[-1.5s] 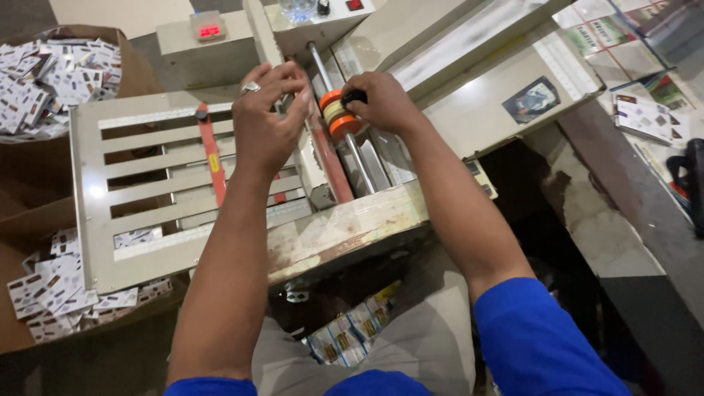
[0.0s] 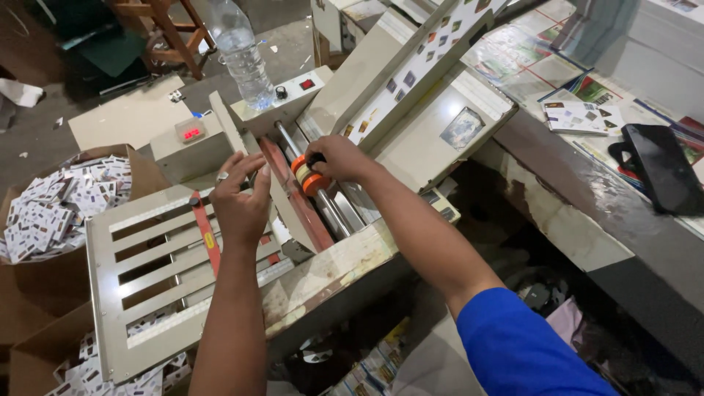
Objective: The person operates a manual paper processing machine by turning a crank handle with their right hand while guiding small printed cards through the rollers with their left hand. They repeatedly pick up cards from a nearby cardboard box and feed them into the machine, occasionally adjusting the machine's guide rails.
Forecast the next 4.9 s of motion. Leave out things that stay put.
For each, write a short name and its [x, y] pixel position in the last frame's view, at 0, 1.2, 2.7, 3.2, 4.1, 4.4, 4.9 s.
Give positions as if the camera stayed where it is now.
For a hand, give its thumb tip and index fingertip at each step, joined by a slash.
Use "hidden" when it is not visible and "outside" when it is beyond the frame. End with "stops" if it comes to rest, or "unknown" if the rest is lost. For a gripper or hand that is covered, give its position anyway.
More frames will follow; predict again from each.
left hand: [267, 167]/[265, 160] [260, 164]/[255, 149] [255, 158]/[250, 143] [258, 165]/[251, 149] stops

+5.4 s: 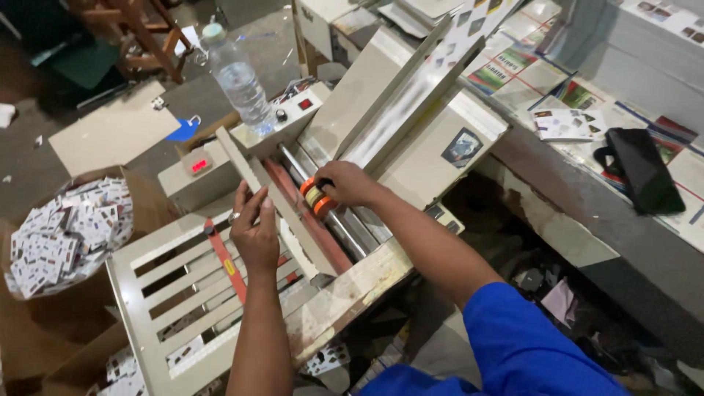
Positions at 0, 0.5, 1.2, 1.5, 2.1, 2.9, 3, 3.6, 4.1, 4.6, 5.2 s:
left hand: [269, 201]/[264, 188] [279, 201]/[274, 188] [279, 206]/[282, 195] stops

